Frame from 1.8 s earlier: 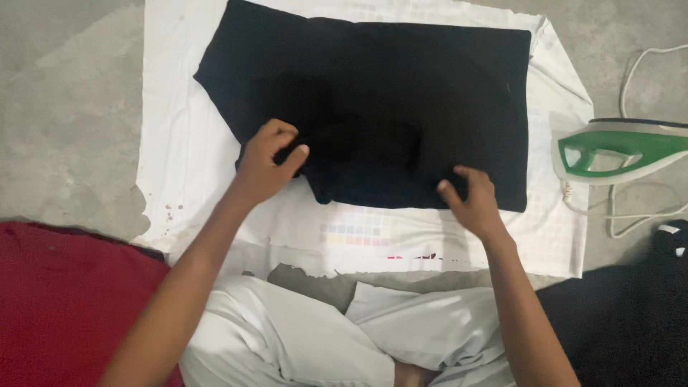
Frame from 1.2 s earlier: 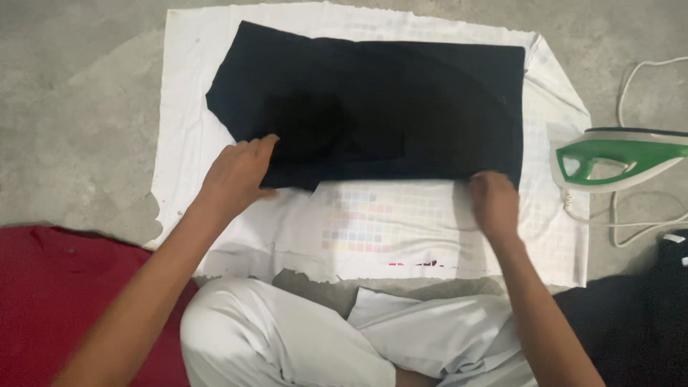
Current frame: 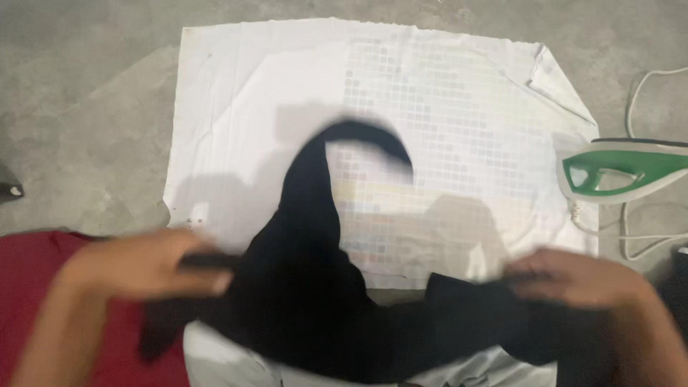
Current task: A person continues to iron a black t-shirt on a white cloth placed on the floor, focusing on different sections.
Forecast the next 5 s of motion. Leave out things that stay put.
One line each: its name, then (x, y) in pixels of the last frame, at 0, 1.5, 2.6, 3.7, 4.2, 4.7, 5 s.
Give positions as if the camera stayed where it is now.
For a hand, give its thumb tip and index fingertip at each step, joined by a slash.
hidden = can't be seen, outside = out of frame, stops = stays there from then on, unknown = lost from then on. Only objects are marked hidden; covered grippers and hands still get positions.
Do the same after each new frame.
black long-sleeved t-shirt: (333, 306) (338, 237) (337, 235) (345, 225) (349, 238) (335, 226) (337, 225)
left hand: (226, 285)/(245, 274) (163, 292)/(180, 300) (343, 108)/(348, 89) (323, 60)/(319, 81) (323, 52)/(322, 40) (279, 108)/(276, 119) (285, 105)/(279, 112)
right hand: (510, 292)/(528, 301) (529, 294)/(543, 274) (352, 137)/(365, 100) (465, 117)/(469, 119) (496, 83)/(494, 88) (526, 52)/(525, 56) (509, 78)/(524, 94)

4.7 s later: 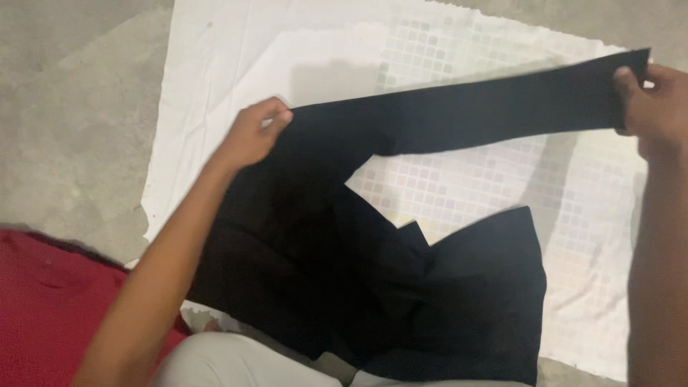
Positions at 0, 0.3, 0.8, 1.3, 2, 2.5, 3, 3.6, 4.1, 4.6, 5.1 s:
black long-sleeved t-shirt: (344, 258) (346, 251) (363, 256) (363, 249) (346, 251) (334, 252) stops
green and white iron: (683, 236) (683, 236) (683, 236) (683, 236) (683, 236) (655, 161) (351, 160) (357, 136) (388, 127) (369, 162) (382, 130)
left hand: (290, 112)/(284, 123) (298, 105)/(289, 113) (310, 186)/(333, 173) (348, 173)/(311, 105) unknown
right hand: (622, 67)/(618, 71) (585, 95)/(601, 118) (497, 144)/(523, 106) (479, 122)/(542, 86) (600, 231)/(631, 237) (655, 182)/(681, 171) (319, 162)/(361, 154) (329, 132)/(371, 123) (366, 126)/(402, 115) (347, 182)/(376, 161) (355, 130)/(395, 111)

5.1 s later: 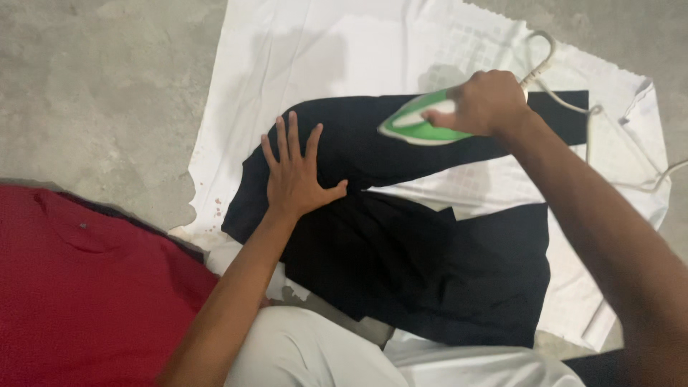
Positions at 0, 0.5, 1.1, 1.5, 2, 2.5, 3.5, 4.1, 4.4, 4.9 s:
green and white iron: (441, 117) (418, 147) (402, 133) (411, 115) (401, 132) (376, 115) (504, 134) (559, 135) (557, 149) (630, 128)
left hand: (347, 183)/(318, 124) (336, 191)/(314, 125) (340, 184)/(308, 122) (341, 183)/(309, 122) (340, 182)/(305, 122) (341, 182)/(303, 122) (343, 186)/(328, 127) stops
right hand: (423, 115)/(453, 101) (403, 163)/(430, 148) (375, 137)/(423, 134) (379, 94)/(433, 114) (370, 126)/(418, 126) (344, 81)/(391, 106) (476, 135)/(505, 130) (522, 131)/(544, 137) (513, 149)/(550, 162) (614, 98)/(625, 129)

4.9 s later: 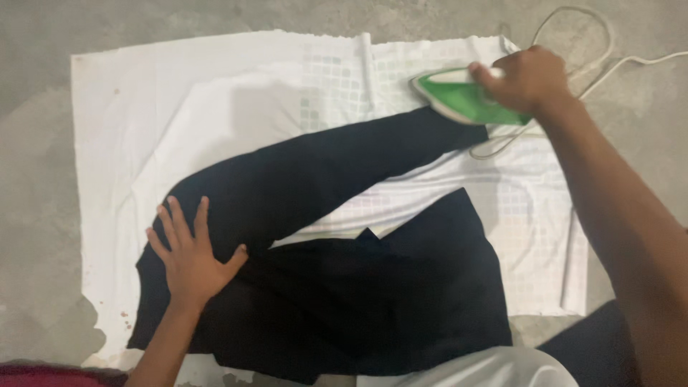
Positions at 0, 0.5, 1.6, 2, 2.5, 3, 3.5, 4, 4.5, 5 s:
black long-sleeved t-shirt: (306, 274) (306, 274) (297, 264) (300, 273) (300, 273) (300, 273) (300, 273) (300, 273) (300, 273) (320, 286)
green and white iron: (478, 97) (498, 98) (644, 101) (572, 122) (412, 141) (432, 101) (422, 114) (394, 136) (555, 129) (519, 274)
left hand: (247, 247)/(203, 198) (238, 234)/(201, 200) (473, 126)/(472, 91) (424, 134)/(435, 113) (267, 214)/(235, 174) (281, 231)/(236, 175) (277, 231)/(234, 171) (277, 231)/(231, 173) (242, 216)/(225, 178) (191, 312)/(167, 289)
right hand: (471, 66)/(502, 88) (479, 74)/(506, 81) (655, 52)/(658, 91) (580, 97)/(606, 118) (401, 143)/(425, 131) (419, 86)/(442, 79) (410, 108)/(431, 96) (379, 133)/(418, 125) (559, 92)/(588, 128) (540, 222)/(561, 260)

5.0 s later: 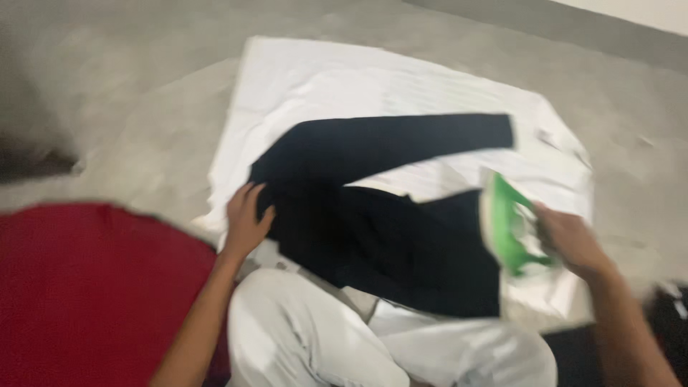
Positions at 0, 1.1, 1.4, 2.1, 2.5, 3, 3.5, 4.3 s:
black long-sleeved t-shirt: (365, 215) (345, 206) (351, 211) (362, 216) (360, 212) (358, 206) (368, 198) (376, 206)
green and white iron: (514, 226) (648, 216) (644, 211) (599, 210) stops
left hand: (270, 208)/(262, 185) (246, 211)/(230, 203) (258, 204)/(249, 196) (238, 202)/(234, 207) (287, 143)/(283, 128) (298, 121)/(293, 121) (264, 140)/(257, 126) (242, 137)/(233, 133)
right hand: (538, 204)/(548, 234) (650, 237)/(635, 227) (633, 229)/(628, 218) (441, 226)/(439, 211) (455, 209)/(458, 205) (479, 207)/(501, 192) (562, 219)/(569, 217) (583, 238)/(590, 243)

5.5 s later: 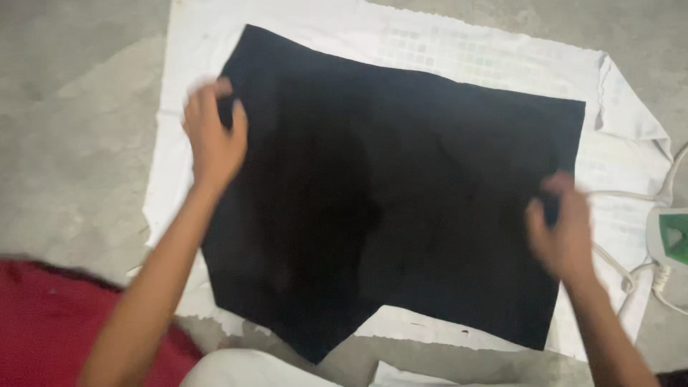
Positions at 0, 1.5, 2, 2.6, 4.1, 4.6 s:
green and white iron: (670, 236) outside (456, 148) (445, 115) (496, 138) (515, 139)
left hand: (236, 105)/(230, 92) (263, 225)/(256, 186) (254, 225)/(241, 183) (252, 228)/(237, 184) stops
right hand: (536, 206)/(548, 184) outside (432, 143)/(460, 132) (406, 96)/(447, 95) (480, 128)/(507, 126) (498, 130)/(525, 132)

